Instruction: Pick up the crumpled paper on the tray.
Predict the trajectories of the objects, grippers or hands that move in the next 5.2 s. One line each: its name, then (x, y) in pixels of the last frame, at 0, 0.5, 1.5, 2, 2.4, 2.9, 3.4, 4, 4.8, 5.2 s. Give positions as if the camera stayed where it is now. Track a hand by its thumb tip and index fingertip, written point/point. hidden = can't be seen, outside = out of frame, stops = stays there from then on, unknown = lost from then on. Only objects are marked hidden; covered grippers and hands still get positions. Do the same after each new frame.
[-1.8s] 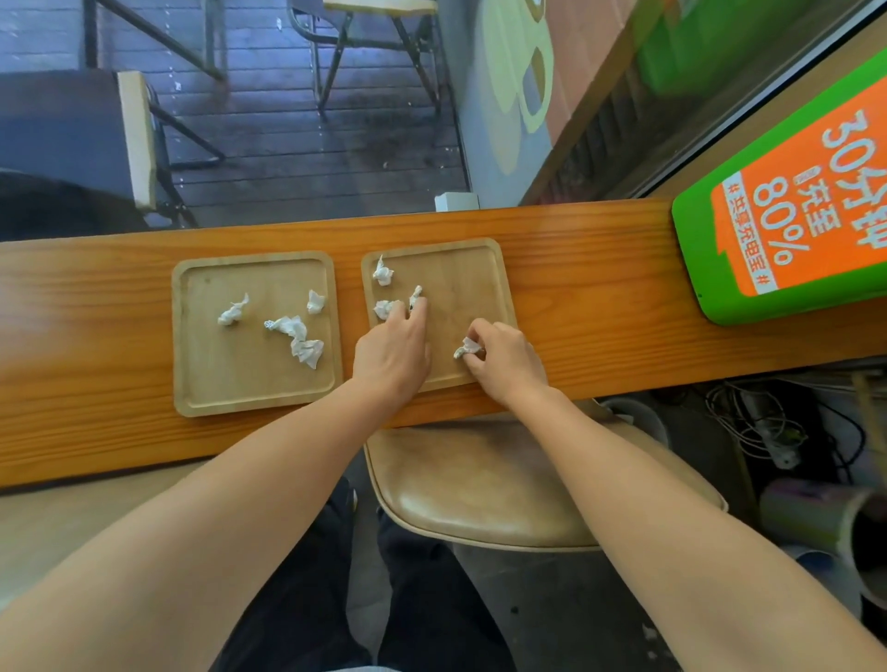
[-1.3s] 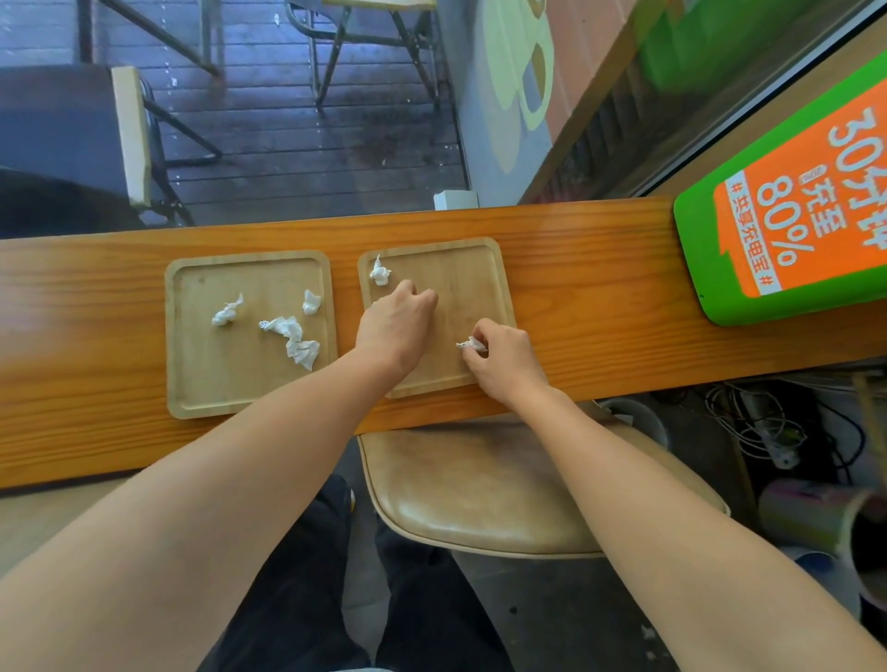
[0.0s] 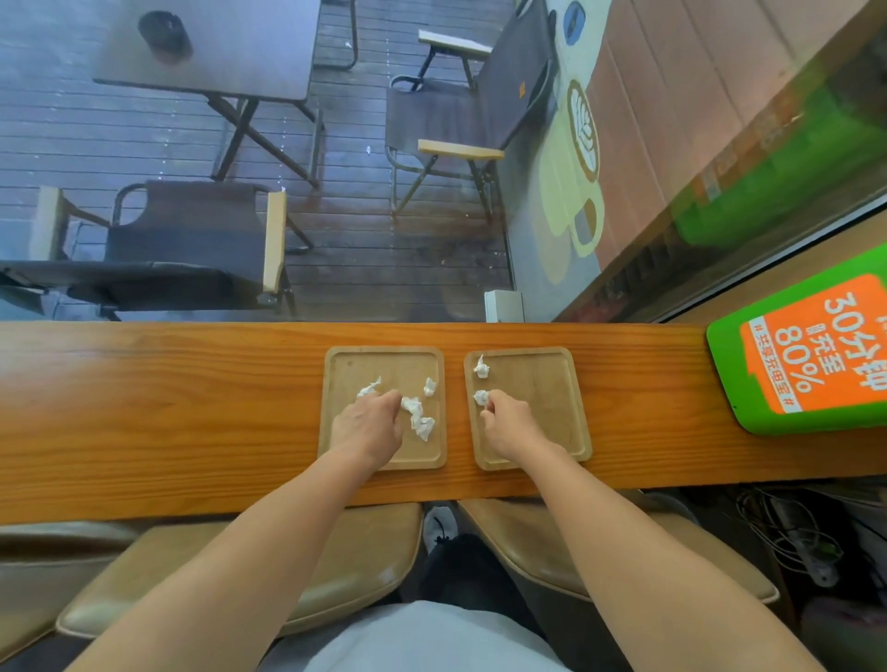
crumpled white paper ball: (481, 398) (481, 398) (481, 398) (481, 398) (481, 398) (481, 398) (479, 395) (484, 420) (487, 432) (463, 449)
crumpled white paper wad: (423, 427) (423, 427) (423, 427) (423, 427) (423, 427) (423, 427) (434, 421) (448, 427) hidden hidden
left hand: (395, 410)/(392, 420) (435, 401)/(429, 404) (432, 373)/(424, 381) (414, 422)/(422, 413) (415, 428)/(411, 443) (426, 433)/(420, 447) (434, 420)/(419, 427) (448, 428)/(434, 438) (426, 440)/(427, 459) (413, 444)/(402, 460)
right hand: (486, 408)/(485, 418) (491, 384)/(494, 385) (494, 368)/(497, 376) (505, 388)/(500, 392) (489, 397)/(492, 412) (487, 400)/(489, 413) (478, 391)/(477, 380) (491, 418)/(487, 405) (491, 409)/(493, 410) (460, 435)/(467, 436)

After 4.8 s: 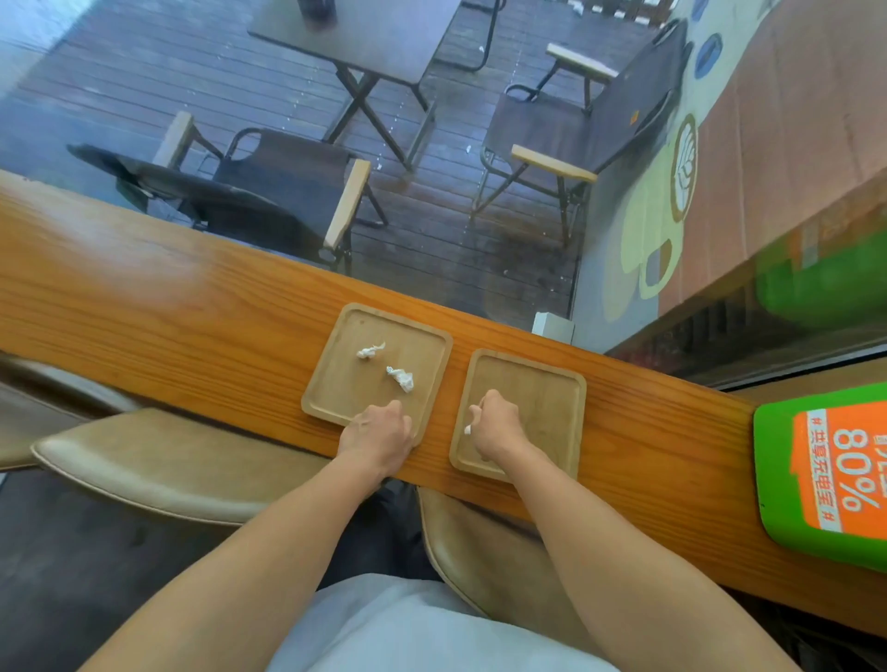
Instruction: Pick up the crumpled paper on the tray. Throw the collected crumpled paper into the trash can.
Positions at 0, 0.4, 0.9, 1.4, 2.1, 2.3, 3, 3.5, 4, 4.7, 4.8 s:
crumpled white paper ball: (468, 430) (437, 436) hidden hidden hidden hidden hidden hidden hidden hidden hidden
left hand: (401, 413)/(396, 431) (388, 413)/(374, 424) (345, 383)/(335, 397) (355, 353)/(345, 367) (369, 353)/(366, 354) (361, 367)/(356, 374) (460, 485)/(431, 500) outside outside outside outside
right hand: (479, 407)/(481, 410) (439, 421)/(445, 425) (442, 433)/(440, 419) (436, 381)/(437, 379) (394, 373)/(403, 393) (402, 368)/(399, 412) (492, 506)/(490, 532) outside outside outside outside

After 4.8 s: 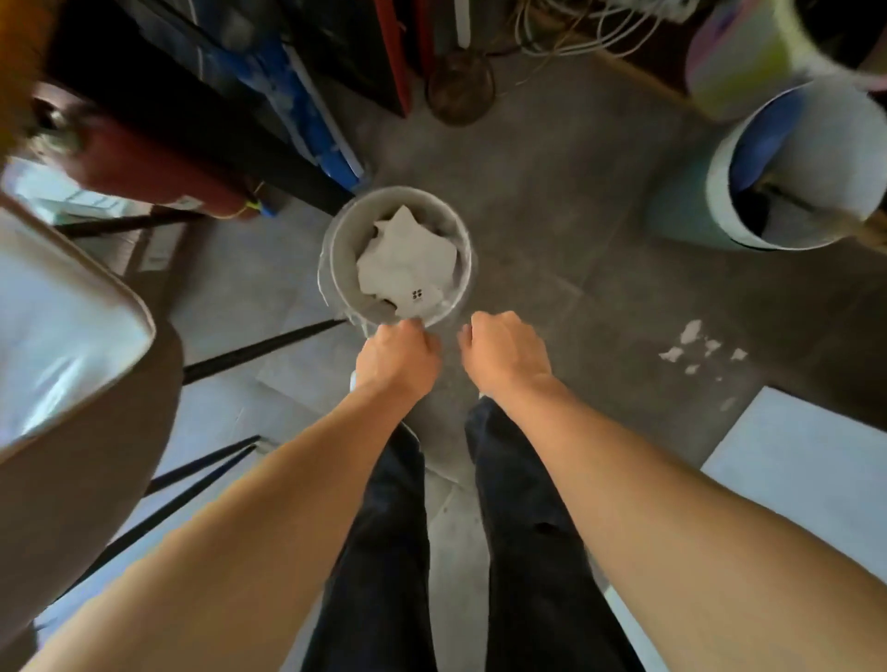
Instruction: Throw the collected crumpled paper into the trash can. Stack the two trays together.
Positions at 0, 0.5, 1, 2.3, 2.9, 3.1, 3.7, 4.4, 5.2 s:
left hand: (422, 333)/(419, 346) (398, 265)/(395, 267) (374, 290)/(374, 272) unknown
right hand: (471, 326)/(475, 339) (419, 257)/(427, 256) (437, 260)/(434, 252) unknown

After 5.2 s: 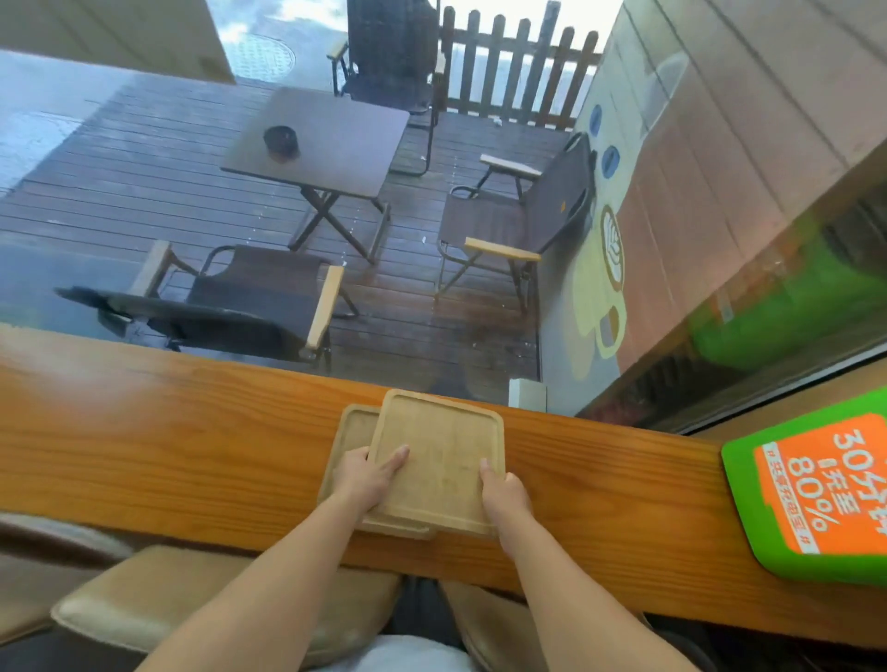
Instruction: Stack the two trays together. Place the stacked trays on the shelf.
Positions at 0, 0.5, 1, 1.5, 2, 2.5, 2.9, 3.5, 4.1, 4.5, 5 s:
square wooden tray: (437, 461) (395, 460) (386, 466) (387, 467) (387, 467) (382, 472) (379, 480) (386, 489) (498, 473) outside outside
square wooden tray: (363, 468) (363, 468) (363, 468) (363, 468) (363, 468) (380, 475) (377, 483) (383, 494) (495, 484) outside outside
left hand: (408, 442)/(393, 456) (365, 440)/(350, 456) (350, 454)/(333, 471) (351, 461)/(324, 483) (338, 456)/(325, 469) (346, 457)/(319, 474) (344, 460)/(312, 481) (340, 467)/(331, 479) (454, 430)/(434, 441) (748, 628)/(704, 602) outside
right hand: (487, 458)/(488, 476) (441, 459)/(455, 476) (427, 467)/(445, 480) (429, 477)/(446, 486) (433, 483)/(451, 481) (423, 475)/(444, 493) (426, 475)/(448, 498) (431, 504)/(437, 510) (560, 512)/(549, 510) outside outside

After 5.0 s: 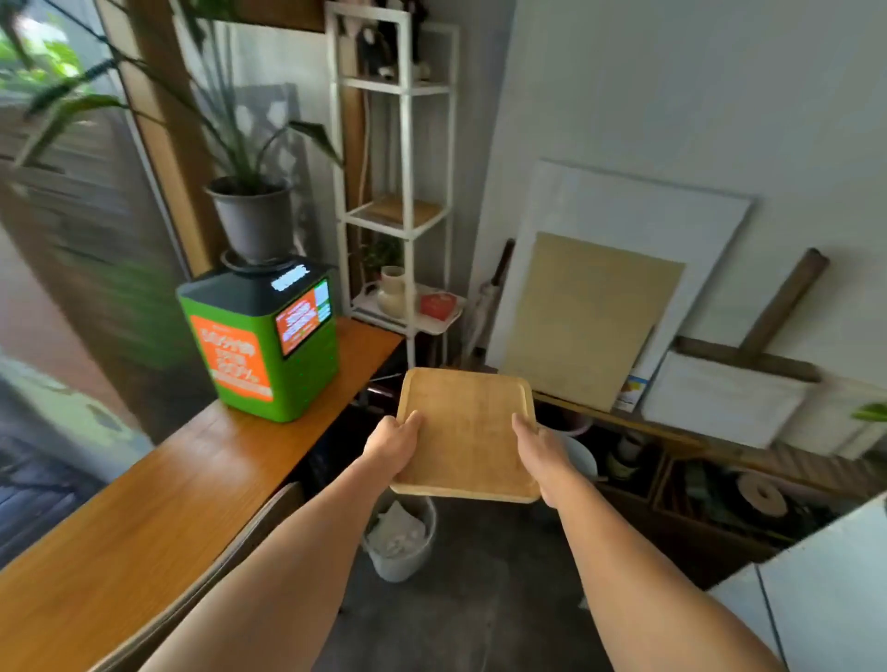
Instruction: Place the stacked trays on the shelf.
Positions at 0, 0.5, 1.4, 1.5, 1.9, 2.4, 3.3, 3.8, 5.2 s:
square wooden tray: (466, 434) (514, 377) (519, 278) (507, 269) (468, 207) (430, 201) (407, 204) stops
square wooden tray: (466, 438) (515, 378) (523, 276) (511, 267) (470, 206) (433, 200) (412, 204) stops
left hand: (418, 408)/(408, 428) (480, 347)/(467, 369) (494, 262)/(481, 280) (484, 254)/(471, 272) (444, 197)/(433, 213) (414, 193)/(403, 201) (395, 196)/(386, 208) (397, 202)/(390, 213) (406, 205)/(395, 211)
right hand: (516, 410)/(524, 433) (557, 357)/(562, 381) (545, 259)/(544, 278) (533, 249)/(532, 269) (487, 188)/(488, 205) (441, 186)/(443, 199) (412, 190)/(412, 201) (418, 197)/(416, 205) (418, 197)/(414, 203)

